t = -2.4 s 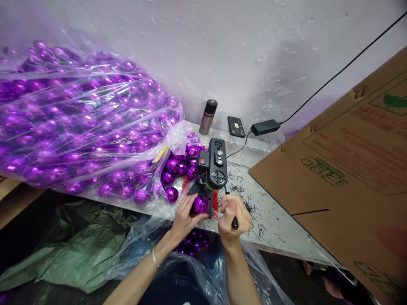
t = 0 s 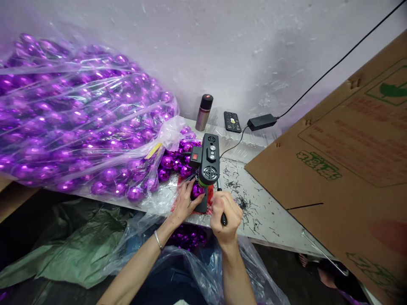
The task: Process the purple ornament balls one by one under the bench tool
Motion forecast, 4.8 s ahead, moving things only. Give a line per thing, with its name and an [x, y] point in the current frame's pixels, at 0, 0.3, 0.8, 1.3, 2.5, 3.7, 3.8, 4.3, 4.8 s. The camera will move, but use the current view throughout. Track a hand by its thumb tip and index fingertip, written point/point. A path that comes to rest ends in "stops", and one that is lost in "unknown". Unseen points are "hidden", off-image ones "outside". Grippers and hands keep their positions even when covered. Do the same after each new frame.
shiny purple ornament ball: [198, 191] [197, 191] [198, 192] [197, 191] [197, 246] hidden hidden hidden hidden
shiny purple ornament ball: hidden hidden hidden hidden hidden [180, 191] [181, 191] [195, 188] [198, 190]
black drill press lever: [224, 219] [224, 219] [216, 222] [215, 222] [223, 218] [222, 219] [222, 217] [227, 215] [225, 217]
left hand: [202, 194]/[197, 180] [201, 195]/[197, 182] [201, 195]/[197, 183] [202, 195]/[196, 183] [204, 267]/[204, 235] [181, 190]/[185, 186] [183, 191]/[184, 184] [198, 195]/[193, 181] [202, 196]/[198, 181]
right hand: [218, 199]/[208, 208] [218, 201]/[209, 212] [214, 207]/[206, 214] [215, 210]/[205, 214] [220, 198]/[211, 212] stops

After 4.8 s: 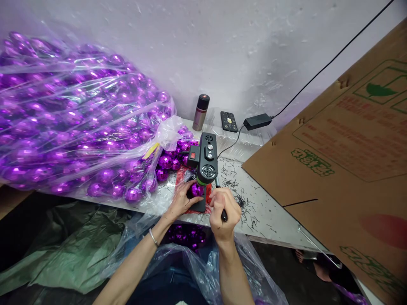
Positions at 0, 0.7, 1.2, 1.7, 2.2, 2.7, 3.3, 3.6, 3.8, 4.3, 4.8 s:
shiny purple ornament ball: [196, 190] [195, 191] [196, 191] [197, 190] [201, 234] hidden hidden hidden hidden hidden hidden
shiny purple ornament ball: hidden hidden hidden hidden hidden hidden hidden hidden hidden [168, 162] [174, 186]
black drill press lever: [224, 215] [214, 220] [214, 222] [228, 212] [222, 216] [221, 217] [220, 218] [220, 219] [219, 217] [218, 218] [225, 210]
open clear plastic bag: [189, 258] [189, 258] [189, 258] [189, 258] [189, 258] [190, 266] [189, 273] [190, 269] [187, 266] stops
left hand: [200, 196]/[196, 181] [200, 199]/[197, 183] [201, 199]/[196, 183] [201, 199]/[196, 183] [196, 243]/[203, 232] [177, 279]/[188, 273] outside outside/[201, 285] [166, 198]/[174, 196] [173, 169]/[172, 154] [169, 181]/[176, 185]
right hand: [218, 196]/[209, 208] [213, 207]/[204, 213] [213, 211]/[204, 213] [220, 194]/[211, 207] [219, 197]/[210, 210] [217, 197]/[208, 208] [215, 200]/[207, 209] [215, 200]/[206, 209] [215, 200]/[206, 209] [214, 200]/[206, 211] [219, 191]/[212, 206]

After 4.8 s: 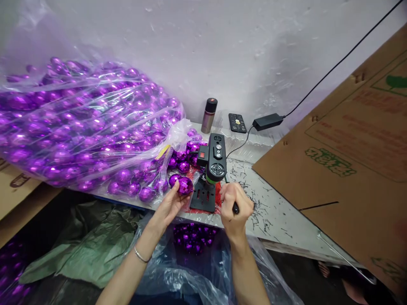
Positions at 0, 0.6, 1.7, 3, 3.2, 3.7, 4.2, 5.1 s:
shiny purple ornament ball: [184, 186] [202, 191] [206, 192] hidden hidden hidden hidden hidden
shiny purple ornament ball: [174, 180] [174, 180] [174, 180] [171, 170] [172, 171] [199, 193] [203, 189] [200, 188]
black drill press lever: [235, 208] [234, 210] [224, 220] [230, 215] [233, 212] [236, 208] [235, 211] [235, 212]
left hand: [179, 181]/[186, 185] [208, 196]/[201, 183] [211, 195]/[204, 184] [176, 177]/[179, 165] [178, 175]/[175, 164] [202, 196]/[198, 184] [207, 196]/[202, 182] [200, 191]/[197, 182]
right hand: [228, 190]/[221, 204] [228, 192]/[221, 204] [222, 207]/[213, 211] [227, 197]/[219, 210] [228, 194]/[221, 208] [228, 188]/[223, 204] [228, 191]/[219, 203] [227, 193]/[221, 206]

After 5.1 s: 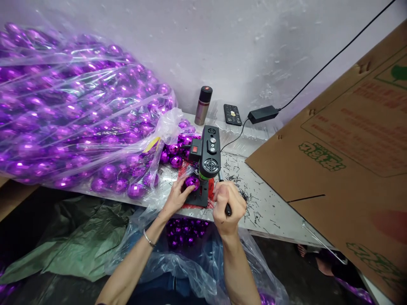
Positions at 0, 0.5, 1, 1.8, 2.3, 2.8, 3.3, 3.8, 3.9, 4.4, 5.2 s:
shiny purple ornament ball: [192, 183] [198, 185] [198, 186] [198, 186] [195, 204] hidden hidden hidden hidden hidden hidden
shiny purple ornament ball: [176, 162] [176, 162] [176, 162] [176, 162] [176, 162] [174, 163] [175, 165] [187, 184] [192, 184] [199, 186] [198, 185]
black drill press lever: [228, 209] [227, 210] [217, 216] [210, 214] [227, 209] [223, 211] [224, 210] [228, 206] [228, 208] [227, 211] [216, 216]
left hand: [193, 186]/[190, 176] [202, 190]/[197, 177] [203, 191]/[197, 178] [202, 191]/[197, 178] [200, 216]/[194, 196] [180, 166]/[174, 159] [180, 164]/[174, 158] [192, 186]/[186, 176] [197, 187]/[189, 176] [201, 192]/[196, 177] [202, 192]/[196, 178]
right hand: [221, 190]/[214, 203] [221, 191]/[212, 203] [215, 201]/[206, 207] [211, 205]/[204, 209] [222, 189]/[212, 201] [218, 192]/[211, 206] [219, 191]/[211, 205] [222, 186]/[215, 202] [222, 187]/[214, 202] [220, 193]/[211, 204] [215, 204]/[207, 209]

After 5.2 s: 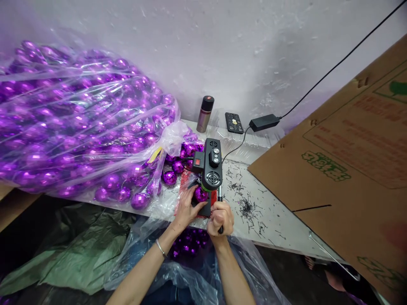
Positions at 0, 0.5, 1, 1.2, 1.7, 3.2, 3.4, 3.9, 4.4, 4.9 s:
shiny purple ornament ball: [201, 194] [202, 194] [198, 209] [203, 254] hidden hidden hidden hidden hidden hidden
shiny purple ornament ball: [169, 179] [169, 179] [169, 179] [169, 179] [173, 177] [199, 193] stops
black drill press lever: [221, 228] [218, 226] [231, 221] [230, 222] [228, 223] [232, 222] [227, 226] [221, 229] [215, 225] [234, 220]
left hand: [205, 201]/[198, 186] [204, 200]/[199, 186] [202, 220]/[196, 199] [207, 279]/[207, 239] [176, 174]/[166, 170] [204, 200]/[199, 185] [204, 201]/[199, 185] [204, 201]/[199, 186] [204, 201]/[199, 186] [202, 204]/[196, 187]
right hand: [219, 216]/[210, 220] [219, 214]/[209, 220] [227, 200]/[217, 214] [227, 203]/[216, 216] [224, 203]/[216, 217] [226, 202]/[217, 214] [223, 207]/[213, 217] [220, 215]/[211, 220] [216, 217]/[208, 220] [228, 198]/[220, 213]

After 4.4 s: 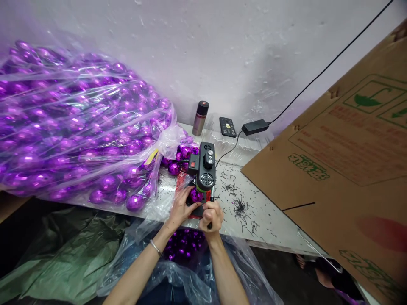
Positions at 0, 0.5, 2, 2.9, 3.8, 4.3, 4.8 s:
shiny purple ornament ball: [174, 169] [174, 169] [181, 195] [197, 196] [197, 196] [196, 195] [193, 203]
black drill press lever: [210, 224] [227, 217] [228, 215] [227, 220] [217, 227] [214, 226] [227, 217]
left hand: [199, 202]/[195, 187] [197, 205]/[191, 189] [183, 193]/[178, 183] [200, 201]/[196, 186] [200, 203]/[195, 188] [199, 202]/[195, 188] [196, 211]/[190, 194]
right hand: [210, 215]/[203, 219] [222, 196]/[214, 211] [220, 194]/[217, 212] [220, 200]/[212, 213] [215, 213]/[206, 220] [213, 214]/[205, 219] [221, 197]/[213, 211]

